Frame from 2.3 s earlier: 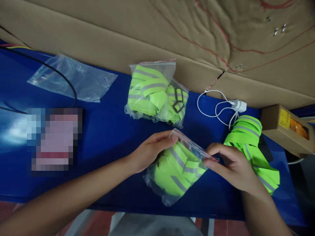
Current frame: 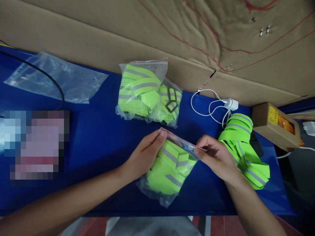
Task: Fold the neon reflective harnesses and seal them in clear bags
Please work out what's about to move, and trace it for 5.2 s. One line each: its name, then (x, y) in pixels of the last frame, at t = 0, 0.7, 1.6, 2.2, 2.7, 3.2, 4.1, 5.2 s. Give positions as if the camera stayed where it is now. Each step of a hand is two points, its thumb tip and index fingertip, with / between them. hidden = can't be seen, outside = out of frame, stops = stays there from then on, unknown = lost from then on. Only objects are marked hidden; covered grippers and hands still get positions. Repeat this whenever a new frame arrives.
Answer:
clear zip bag with folded neon harness: (167, 168) (167, 174) (167, 182) (167, 183) (167, 189) (170, 198) (199, 121) (197, 117)
left hand: (168, 131)/(174, 140) (173, 139)/(179, 148) (179, 150)/(185, 146) (177, 148)/(177, 155) (180, 154)/(180, 161) (185, 166)/(186, 159) (160, 148)/(160, 108) (146, 110)/(133, 81)
right hand: (193, 150)/(199, 154) (191, 154)/(194, 157) (186, 156)/(189, 160) (185, 158)/(188, 160) (181, 158)/(183, 161) (187, 164)/(185, 165) (203, 141)/(195, 132) (227, 128)/(224, 118)

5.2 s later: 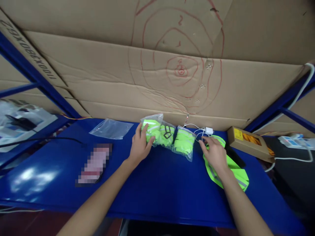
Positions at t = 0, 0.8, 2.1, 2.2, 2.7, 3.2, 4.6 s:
neon reflective harness with black buckle: (225, 167) (223, 161) (169, 179) (170, 179) (176, 180) (175, 192) (173, 197)
left hand: (153, 136)/(148, 124) (173, 165)/(178, 157) (169, 157)/(178, 161) (169, 160)/(177, 164) (178, 183)/(183, 183) (176, 172)/(181, 159) (177, 176)/(180, 170)
right hand: (200, 142)/(201, 138) (226, 148)/(219, 138) (180, 173)/(172, 165) (178, 172)/(173, 156) (190, 153)/(188, 150) (183, 156)/(176, 162) (182, 176)/(175, 167)

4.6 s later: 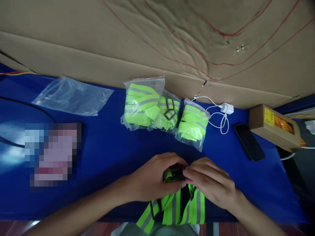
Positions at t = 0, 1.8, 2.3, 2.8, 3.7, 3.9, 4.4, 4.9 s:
neon reflective harness with black buckle: (176, 200) outside hidden hidden (177, 178) (179, 181) outside (173, 208)
left hand: (185, 184)/(188, 173) (29, 132)/(78, 137) unknown

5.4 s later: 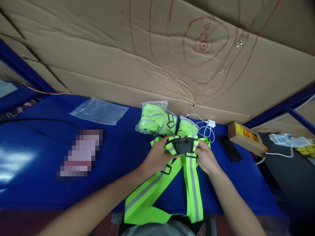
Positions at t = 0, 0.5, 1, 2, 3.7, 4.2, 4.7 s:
neon reflective harness with black buckle: (175, 172) (178, 174) (177, 174) (180, 169) (167, 153) (162, 140) (155, 137)
left hand: (185, 156)/(181, 140) (190, 165)/(190, 151) unknown
right hand: (188, 148)/(185, 143) (189, 148)/(186, 142) (190, 167)/(185, 141) (200, 149)/(197, 143) (181, 174)/(174, 165) (218, 171)/(195, 168) (199, 160)/(199, 153)

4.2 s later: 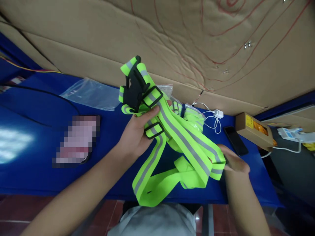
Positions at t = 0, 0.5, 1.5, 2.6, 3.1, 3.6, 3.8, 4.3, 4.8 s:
neon reflective harness with black buckle: (167, 131) (158, 127) (158, 125) (137, 110) (191, 160) (189, 159) (190, 159) (197, 165) (190, 167)
left hand: (161, 105)/(164, 102) (155, 101)/(158, 98) (149, 95)/(152, 91) (123, 83)/(124, 75) (194, 154)/(194, 147) (199, 159)/(198, 153) (198, 157)/(193, 156) (200, 163)/(218, 179) (193, 144)/(203, 149)
right hand: (234, 171)/(202, 163) (206, 154)/(207, 147) (207, 164)/(204, 154) (215, 137)/(210, 135) (222, 161)/(213, 120) (203, 132)/(194, 130) (208, 132)/(199, 129) (209, 151)/(202, 142) (208, 156)/(201, 124)

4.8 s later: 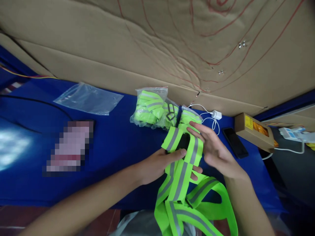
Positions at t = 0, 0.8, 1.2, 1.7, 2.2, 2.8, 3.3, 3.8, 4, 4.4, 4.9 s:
neon reflective harness with black buckle: (183, 176) (183, 175) (181, 172) (179, 169) (181, 173) (182, 165) (185, 166) (195, 157) (194, 157) (199, 149) (190, 163)
left hand: (187, 151)/(198, 155) (182, 148)/(190, 155) (185, 164)/(190, 148) (188, 163)/(186, 142) (190, 171)/(193, 159) (191, 160)/(189, 151) (192, 163)/(184, 140) unknown
right hand: (202, 164)/(194, 129) (193, 158)/(184, 149) (192, 155)/(188, 130) (184, 157)/(183, 143) (189, 167)/(180, 159) (203, 164)/(194, 127) (185, 156)/(182, 138) (193, 148)/(192, 138) (197, 145)/(196, 137) (206, 136)/(200, 131) (193, 150)/(197, 139)

